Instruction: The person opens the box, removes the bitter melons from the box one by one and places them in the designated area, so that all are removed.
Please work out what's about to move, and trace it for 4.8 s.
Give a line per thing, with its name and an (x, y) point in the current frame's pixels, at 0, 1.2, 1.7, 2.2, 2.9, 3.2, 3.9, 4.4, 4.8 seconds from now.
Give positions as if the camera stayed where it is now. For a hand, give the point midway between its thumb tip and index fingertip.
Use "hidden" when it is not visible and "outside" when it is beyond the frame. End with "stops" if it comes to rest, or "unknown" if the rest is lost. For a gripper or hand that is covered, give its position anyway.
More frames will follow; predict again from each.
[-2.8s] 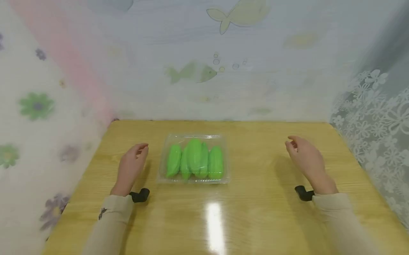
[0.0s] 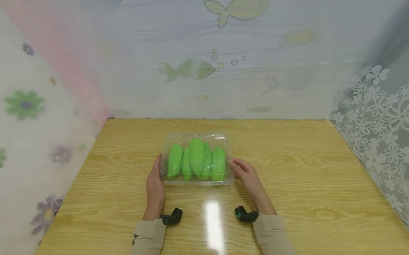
right hand: (229, 162) (224, 161) (226, 161) (224, 170) (224, 174) (223, 175) (216, 167) stops

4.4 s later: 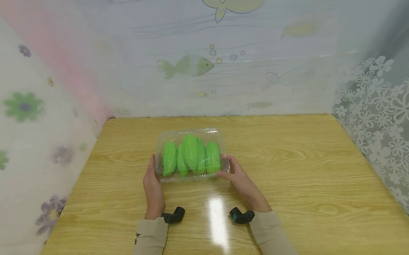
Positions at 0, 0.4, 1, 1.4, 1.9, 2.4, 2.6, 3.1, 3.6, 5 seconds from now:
left hand: (150, 160) (151, 159) (151, 159) (152, 160) (153, 161) (158, 158) (163, 162) (166, 165) (164, 161) (161, 167)
right hand: (217, 165) (217, 166) (217, 170) (221, 160) (221, 158) (222, 155) stops

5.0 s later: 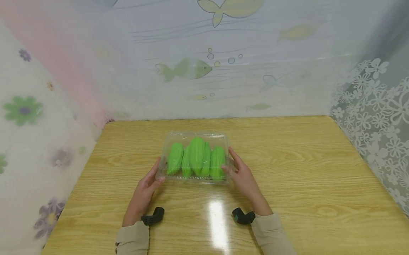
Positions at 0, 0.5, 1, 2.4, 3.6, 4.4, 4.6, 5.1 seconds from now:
clear plastic clamshell box: (196, 158) (196, 158) (196, 159) (196, 167) (195, 168) (194, 165) (194, 164) (194, 161)
right hand: (224, 156) (224, 157) (225, 157) (227, 160) (227, 152) (225, 144) (225, 144) (226, 141)

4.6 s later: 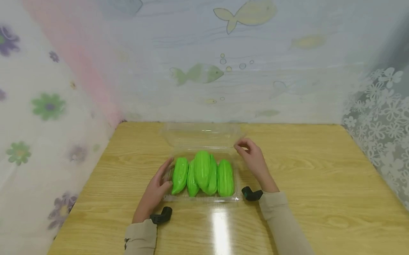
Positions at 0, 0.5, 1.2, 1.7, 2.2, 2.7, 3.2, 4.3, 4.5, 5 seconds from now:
clear plastic clamshell box: (203, 165) (203, 162) (204, 159) (202, 148) stops
left hand: (169, 170) (170, 170) (172, 169) (171, 155) (171, 154) unknown
right hand: (234, 146) (235, 143) (233, 142) (229, 132) (229, 132) (230, 134) (229, 135) (231, 136) (232, 132) (237, 121)

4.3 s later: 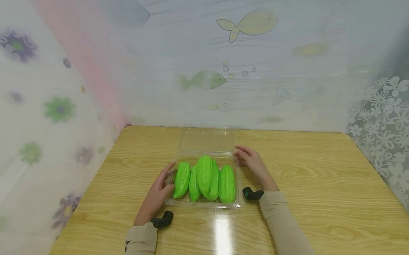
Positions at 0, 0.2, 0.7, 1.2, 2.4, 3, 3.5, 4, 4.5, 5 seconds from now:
green bitter melon: (204, 174) (204, 174) (204, 174) (204, 174) (204, 174) (202, 173) (202, 173) (198, 172) (198, 169) (200, 165)
left hand: (172, 174) (171, 165) (170, 157) (170, 173) stops
right hand: (236, 148) (237, 144) (242, 132) (241, 139) (214, 150) (204, 159) (200, 165) (195, 169) (198, 165) (199, 164)

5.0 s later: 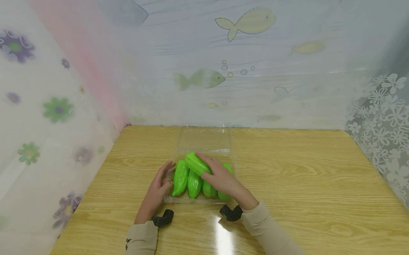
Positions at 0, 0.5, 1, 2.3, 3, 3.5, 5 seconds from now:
green bitter melon: (199, 165) (205, 161) (213, 155) (244, 149) (249, 154) (254, 154) (288, 155)
right hand: (198, 163) (204, 158) (212, 152) (243, 144) (248, 148) (251, 147) (288, 147)

